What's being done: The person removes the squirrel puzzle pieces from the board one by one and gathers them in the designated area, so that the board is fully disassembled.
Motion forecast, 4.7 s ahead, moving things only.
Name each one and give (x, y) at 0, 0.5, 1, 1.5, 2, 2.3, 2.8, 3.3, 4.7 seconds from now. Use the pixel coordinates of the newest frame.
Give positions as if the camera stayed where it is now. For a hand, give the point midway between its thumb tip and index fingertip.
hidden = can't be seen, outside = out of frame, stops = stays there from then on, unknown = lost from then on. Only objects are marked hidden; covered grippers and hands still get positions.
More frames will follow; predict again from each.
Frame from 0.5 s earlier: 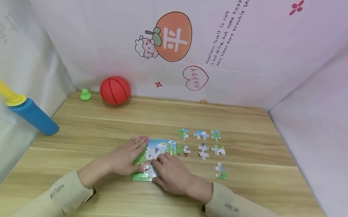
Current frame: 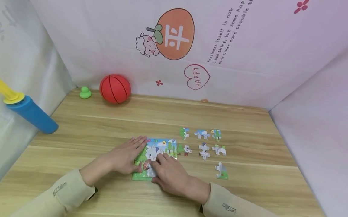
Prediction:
gray squirrel body puzzle piece: (151, 171) (151, 170) (165, 169) (202, 168) (203, 172) (202, 172) (202, 171) (203, 171) (206, 172)
right hand: (155, 172) (154, 171) (171, 169) (206, 167) stops

